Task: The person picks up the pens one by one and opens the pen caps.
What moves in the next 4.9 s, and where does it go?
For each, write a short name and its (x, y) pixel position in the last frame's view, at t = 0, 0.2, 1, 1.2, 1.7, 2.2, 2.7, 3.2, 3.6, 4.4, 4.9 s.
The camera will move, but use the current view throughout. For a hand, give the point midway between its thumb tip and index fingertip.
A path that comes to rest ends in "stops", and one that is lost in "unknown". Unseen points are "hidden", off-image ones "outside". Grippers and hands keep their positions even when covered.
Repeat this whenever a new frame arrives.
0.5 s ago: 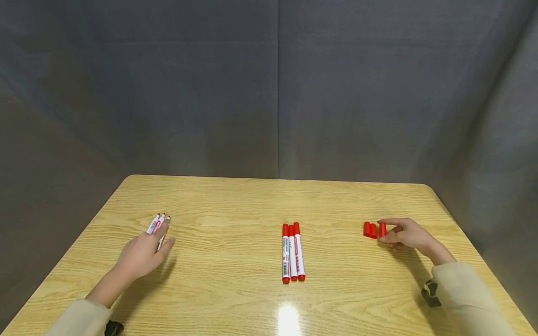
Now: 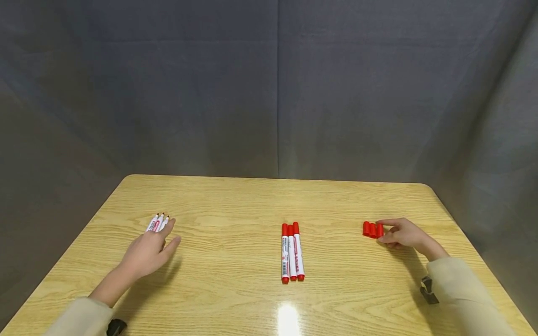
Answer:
white marker with red end: (284, 256) (284, 256) (284, 256) (284, 256) (284, 256) (284, 256) (284, 256) (283, 254) (283, 254) (287, 241) (288, 243)
red marker cap: (284, 230) (284, 230) (284, 230) (284, 230) (284, 230) (284, 230) (284, 230) (284, 230) (286, 230) (292, 210) (298, 208)
left hand: (185, 225) (191, 226) (206, 223) (212, 222) (240, 229) (262, 243) (278, 249) (282, 250) (283, 251) (288, 237) (291, 238)
right hand: (372, 227) (372, 228) (378, 220) (379, 218) (373, 216) (365, 214) (349, 213) (342, 213) (335, 214) (303, 209) (292, 205)

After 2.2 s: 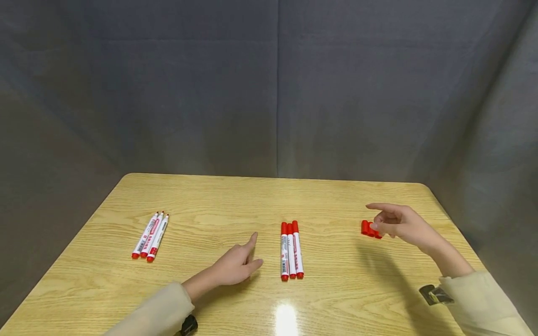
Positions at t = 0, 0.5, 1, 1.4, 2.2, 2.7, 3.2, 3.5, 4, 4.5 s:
white marker with red end: (284, 254) (284, 254) (282, 253) (282, 252) (287, 239) (287, 241) (288, 238) (287, 228) (284, 224) (281, 222)
red marker cap: (284, 228) (284, 228) (284, 228) (285, 228) (292, 209) (297, 207) (303, 205) (303, 200) (301, 198) (301, 192)
left hand: (262, 241) (277, 247) (282, 248) (282, 249) (287, 236) (290, 236) (291, 231) (289, 224) (287, 221) (285, 220)
right hand: (364, 213) (348, 211) (341, 211) (334, 212) (303, 208) (291, 204) (297, 201) (297, 196) (296, 193) (295, 189)

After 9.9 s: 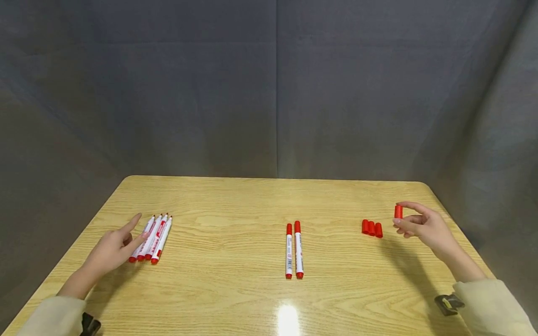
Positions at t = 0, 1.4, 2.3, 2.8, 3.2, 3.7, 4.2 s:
red marker cap: (398, 213) (389, 225) (385, 228) (385, 231) stops
left hand: (154, 221) (222, 224) (268, 239) (283, 244) (282, 244) (283, 247) (283, 242)
right hand: (388, 210) (379, 224) (377, 226) (378, 225) (382, 220) (380, 217) (365, 206)

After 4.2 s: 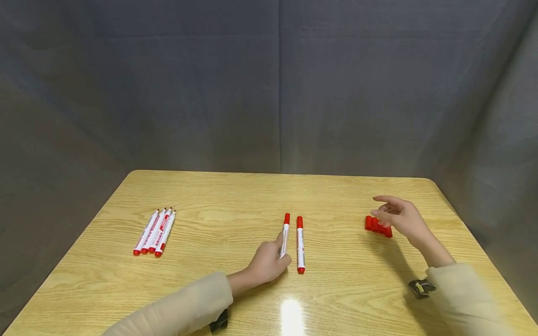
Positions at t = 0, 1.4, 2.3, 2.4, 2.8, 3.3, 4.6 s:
white marker with red end: (284, 243) (300, 238) (298, 230) (298, 227) (294, 221) (293, 216) hidden
red marker cap: (287, 218) (308, 206) (311, 199) (310, 198) (308, 187) (311, 186) hidden
left hand: (284, 238) (300, 235) (301, 224) (301, 221) (298, 215) (296, 213) unknown
right hand: (368, 203) (306, 200) (305, 193) (305, 191) (303, 183) (305, 182) unknown

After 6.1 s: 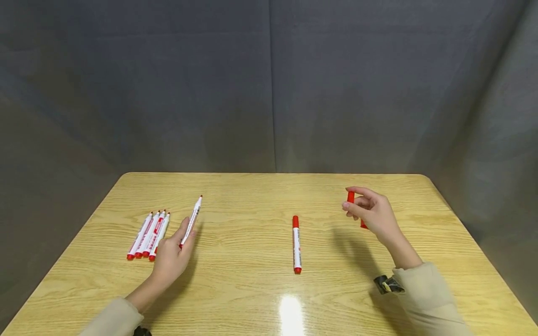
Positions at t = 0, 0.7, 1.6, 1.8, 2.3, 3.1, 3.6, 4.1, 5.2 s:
white marker with red end: (191, 223) (167, 226) (170, 233) (168, 233) (169, 232) (169, 231) (166, 235) stops
red marker cap: (351, 198) (367, 202) (392, 212) (398, 216) (396, 223) (396, 225) (390, 225) stops
left hand: (197, 222) (175, 224) (177, 230) (175, 230) (173, 230) (175, 231) (189, 232) (204, 231) (259, 229)
right hand: (341, 194) (357, 198) (379, 208) (384, 214) (384, 221) (384, 225) (380, 225) (381, 225) (385, 217)

